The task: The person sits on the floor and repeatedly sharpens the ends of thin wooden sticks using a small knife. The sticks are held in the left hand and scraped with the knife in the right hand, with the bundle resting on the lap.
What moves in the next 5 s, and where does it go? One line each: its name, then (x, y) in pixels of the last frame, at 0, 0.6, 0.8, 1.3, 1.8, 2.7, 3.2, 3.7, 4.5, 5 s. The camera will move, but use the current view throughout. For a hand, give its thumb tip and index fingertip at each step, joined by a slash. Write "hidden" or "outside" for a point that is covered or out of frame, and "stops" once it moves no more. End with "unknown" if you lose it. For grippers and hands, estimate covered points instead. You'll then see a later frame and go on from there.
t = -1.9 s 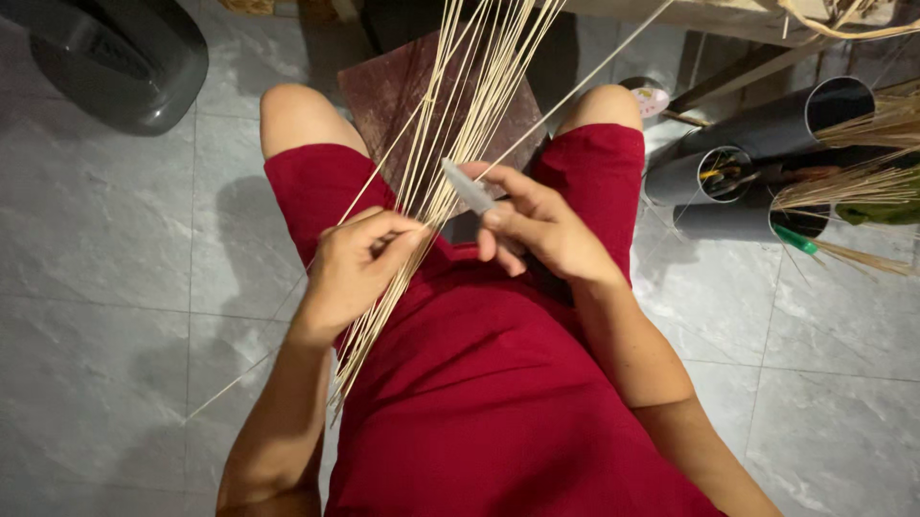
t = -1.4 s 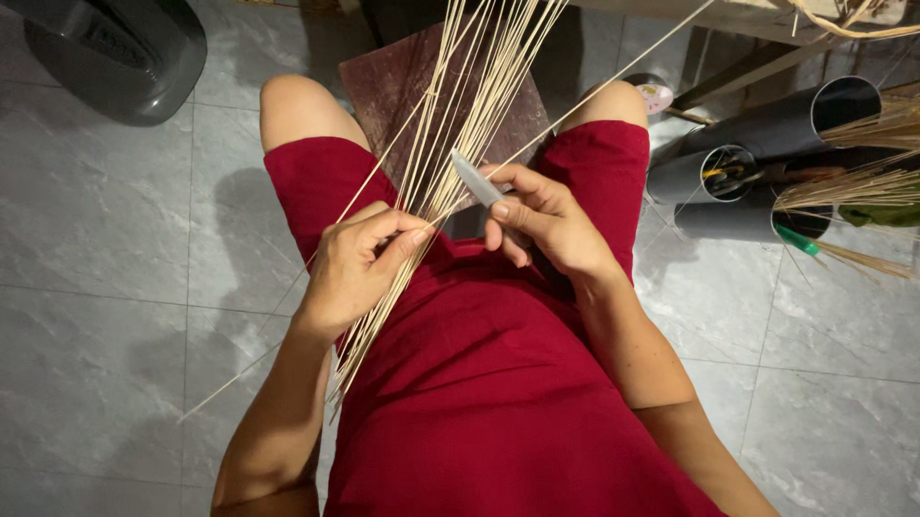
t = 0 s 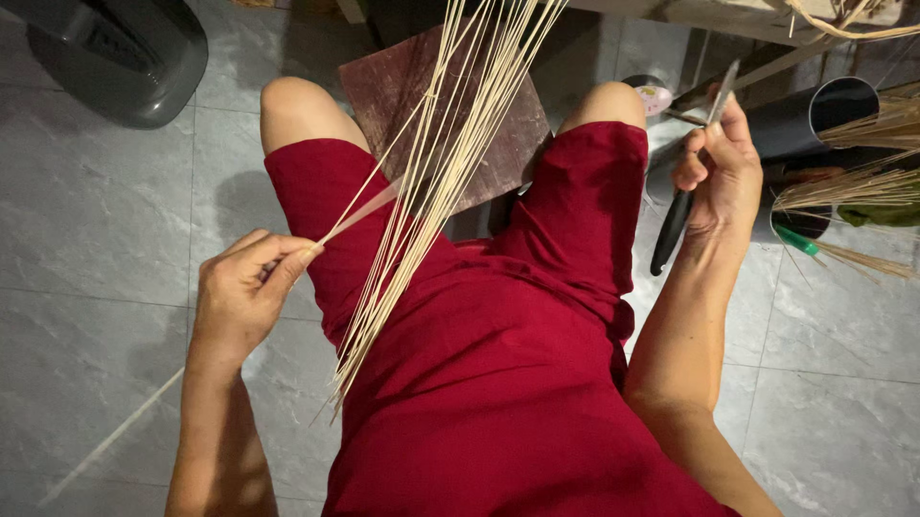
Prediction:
small knife with black handle: (696, 169) (529, 209) (585, 180) (692, 161) (586, 165) (539, 206) (532, 234) (512, 215) (526, 206) (627, 171)
thin wooden stick: (319, 246) (429, 218) (410, 225) (377, 224) (464, 191) outside outside (450, 169) (456, 193) (409, 209)
left hand: (316, 250)/(319, 243) (421, 224)/(422, 217) (400, 231)/(401, 224) (370, 234)/(376, 227) (458, 196)/(461, 188) (334, 32)/(325, 8) outside (431, 178)/(432, 167) (439, 203)/(445, 203) (365, 227)/(373, 219)
right hand: (708, 111)/(714, 74) (511, 188)/(494, 153) (576, 152)/(564, 124) (707, 115)/(711, 74) (580, 139)/(566, 115) (530, 202)/(497, 182) (514, 218)/(484, 206) (498, 196)/(485, 151) (512, 188)/(498, 157) (631, 140)/(625, 107)

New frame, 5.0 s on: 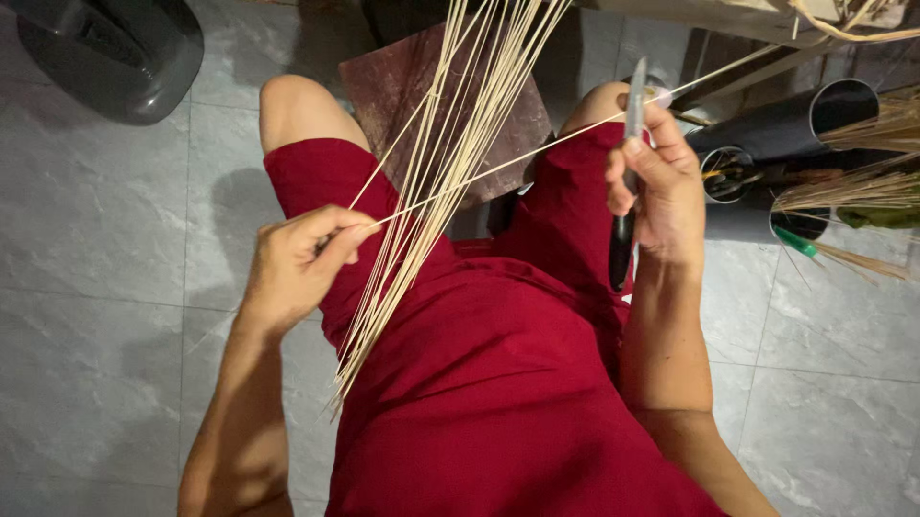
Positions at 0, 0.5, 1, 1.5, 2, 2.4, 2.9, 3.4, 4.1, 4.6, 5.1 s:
small knife with black handle: (628, 172) (692, 160) (521, 222) (669, 155) (545, 207) (563, 189) (547, 199) (540, 202) (485, 181) (475, 177) (494, 172)
thin wooden stick: (410, 210) (369, 197) (439, 210) (396, 219) (405, 212) (416, 191) hidden hidden hidden hidden hidden
thin wooden stick: (385, 158) (385, 158) (385, 158) (385, 158) (385, 158) (385, 158) (399, 139) (372, 127) (389, 143) (411, 155) (405, 152)
left hand: (365, 228)/(373, 219) (330, 223)/(339, 217) (423, 214)/(433, 209) (346, 240)/(355, 232) (388, 223)/(396, 218) (406, 194)/(407, 193) (423, 114)/(408, 93) (381, 121)/(374, 121) (395, 133)/(389, 135) (431, 137)/(420, 121) (419, 136)/(416, 130)
right hand: (632, 141)/(627, 107) (710, 116)/(725, 65) (506, 204)/(490, 165) (673, 135)/(675, 100) (541, 200)/(527, 152) (554, 158)/(536, 131) (530, 164)/(512, 145) (520, 164)/(501, 146) (455, 145)/(445, 110) (440, 127)/(423, 90) (468, 123)/(448, 89)

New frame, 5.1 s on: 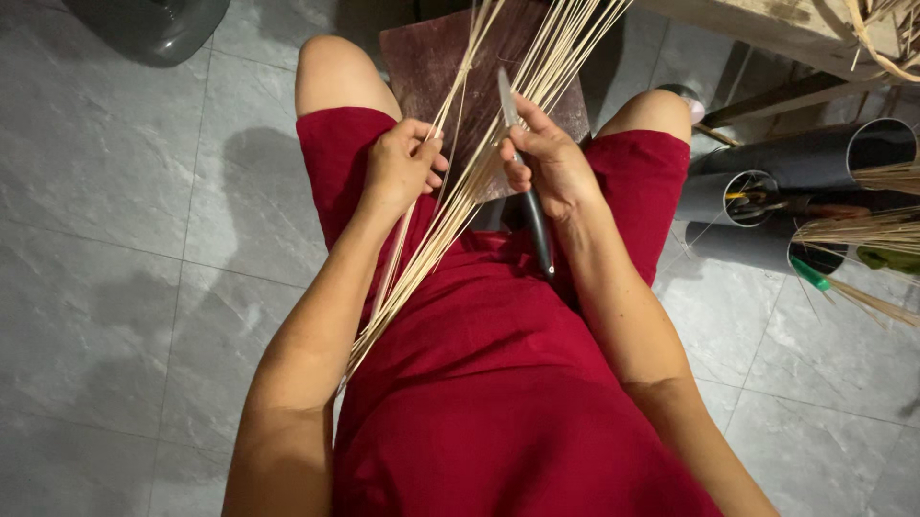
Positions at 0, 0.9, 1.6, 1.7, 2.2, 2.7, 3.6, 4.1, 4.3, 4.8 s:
small knife with black handle: (522, 165) (625, 166) (583, 208) (555, 212) (584, 191) (700, 178) (700, 173) (565, 204) (624, 186) (651, 180)
thin wooden stick: (434, 132) (487, 177) (486, 194) (497, 197) (489, 169) (429, 185) (409, 196) (471, 198) (456, 202) (441, 161)
left hand: (450, 118)/(447, 111) (463, 187)/(478, 194) (462, 201)/(477, 208) (477, 206)/(488, 215) (453, 186)/(454, 175) (410, 202)/(421, 198) (385, 211)/(397, 212) (459, 207)/(466, 211) (431, 212)/(440, 218) (429, 180)/(439, 172)
right hand: (504, 111)/(487, 73) (631, 135)/(638, 78) (581, 197)/(572, 145) (548, 199)/(533, 149) (582, 160)/(573, 129) (719, 134)/(732, 90) (717, 130)/(727, 92) (553, 182)/(538, 145) (625, 154)/(617, 126) (659, 146)/(651, 126)

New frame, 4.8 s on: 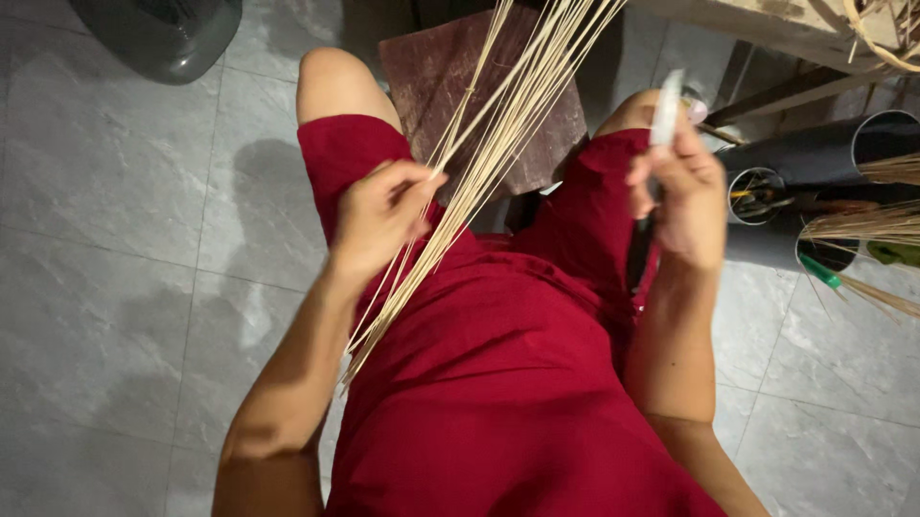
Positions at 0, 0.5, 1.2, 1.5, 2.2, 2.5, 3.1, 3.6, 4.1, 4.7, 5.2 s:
small knife with black handle: (653, 180) (601, 193) (565, 163) (540, 153) (751, 189) (704, 175) (649, 176) (648, 176) (603, 189) (548, 210) (675, 189)
thin wooden stick: hidden hidden hidden hidden hidden hidden (413, 81) (410, 79) (420, 105) (497, 185) (432, 213)
small bunch of thin sticks: (463, 109) (470, 99) (481, 112) (503, 139) (409, 154) (416, 92) (420, 108) stops
small knotted straw tie: (470, 89) (480, 88) (495, 86) (520, 124) hidden hidden hidden (645, 142) stops
left hand: (430, 184)/(441, 176) (495, 109)/(478, 83) (480, 129)/(492, 118) (496, 157)/(500, 148) (397, 176)/(410, 169) (429, 79)/(432, 66) (420, 59)/(419, 56) (421, 58)/(415, 63) (419, 93)/(423, 93) (486, 194)/(487, 190) (413, 218)/(421, 219)
right hand: (659, 145)/(651, 125) (595, 161)/(577, 141) (560, 131)/(541, 109) (526, 125)/(514, 111) (807, 119)/(794, 112) (733, 114)/(726, 94) (672, 120)/(642, 104) (684, 119)/(650, 101) (605, 155)/(600, 107) (538, 185)/(532, 150) (702, 129)/(713, 91)

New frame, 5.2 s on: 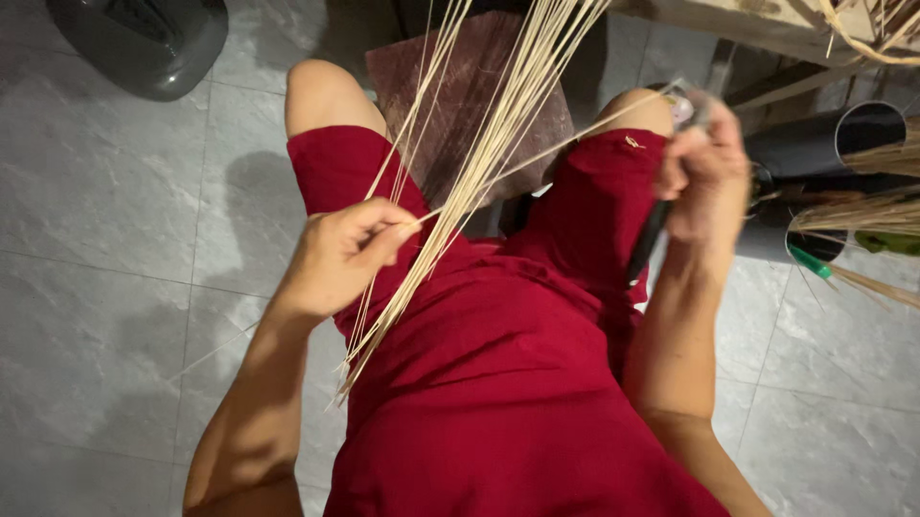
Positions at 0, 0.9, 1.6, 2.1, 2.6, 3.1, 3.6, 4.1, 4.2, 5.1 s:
small knife with black handle: (664, 187) (633, 189) (525, 230) (637, 190) (530, 231) (526, 231) (574, 208) (587, 215) (550, 222) (659, 196)
thin wooden stick: (424, 220) (434, 218) (475, 196) (435, 216) (480, 199) (486, 197) (461, 213) (457, 213) (462, 214) (433, 224)
left hand: (405, 225)/(414, 226) (417, 226)/(425, 221) (463, 207)/(467, 200) (417, 224)/(425, 216) (465, 210)/(464, 201) (476, 205)/(473, 201) (453, 217)/(451, 212) (447, 220)/(447, 214) (453, 222)/(451, 214) (424, 227)/(427, 223)
right hand: (688, 127)/(697, 89) (641, 146)/(637, 112) (512, 205)/(494, 169) (643, 143)/(639, 119) (519, 210)/(498, 168) (517, 210)/(498, 173) (569, 176)/(556, 150) (584, 187)/(577, 141) (543, 199)/(530, 162) (681, 132)/(680, 106)

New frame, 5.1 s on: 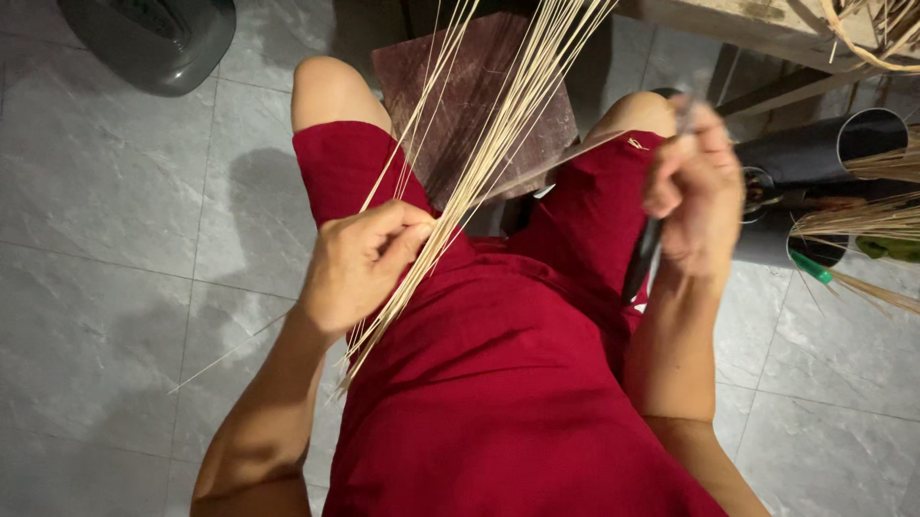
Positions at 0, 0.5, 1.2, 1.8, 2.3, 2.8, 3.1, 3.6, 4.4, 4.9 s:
small knife with black handle: (661, 198) (559, 220) (578, 227) (535, 235) (594, 209) (613, 197) (684, 177) (578, 210) (641, 209) (680, 175)
thin wooden stick: (436, 221) (475, 205) (466, 209) (485, 213) (466, 214) (454, 220) (427, 213) (469, 215) (443, 210) (425, 210)
left hand: (426, 223)/(430, 220) (467, 210)/(465, 205) (455, 214)/(456, 206) (473, 222)/(470, 219) (456, 220)/(450, 215) (439, 227)/(439, 220) (418, 217)/(416, 212) (458, 221)/(455, 215) (432, 215)/(431, 209) (418, 215)/(417, 209)
right hand: (684, 135)/(683, 109) (550, 195)/(537, 166) (578, 199)/(567, 151) (526, 215)/(508, 191) (588, 179)/(575, 148) (613, 167)/(596, 146) (695, 129)/(693, 99) (571, 181)/(551, 155) (645, 167)/(644, 115) (693, 127)/(691, 95)

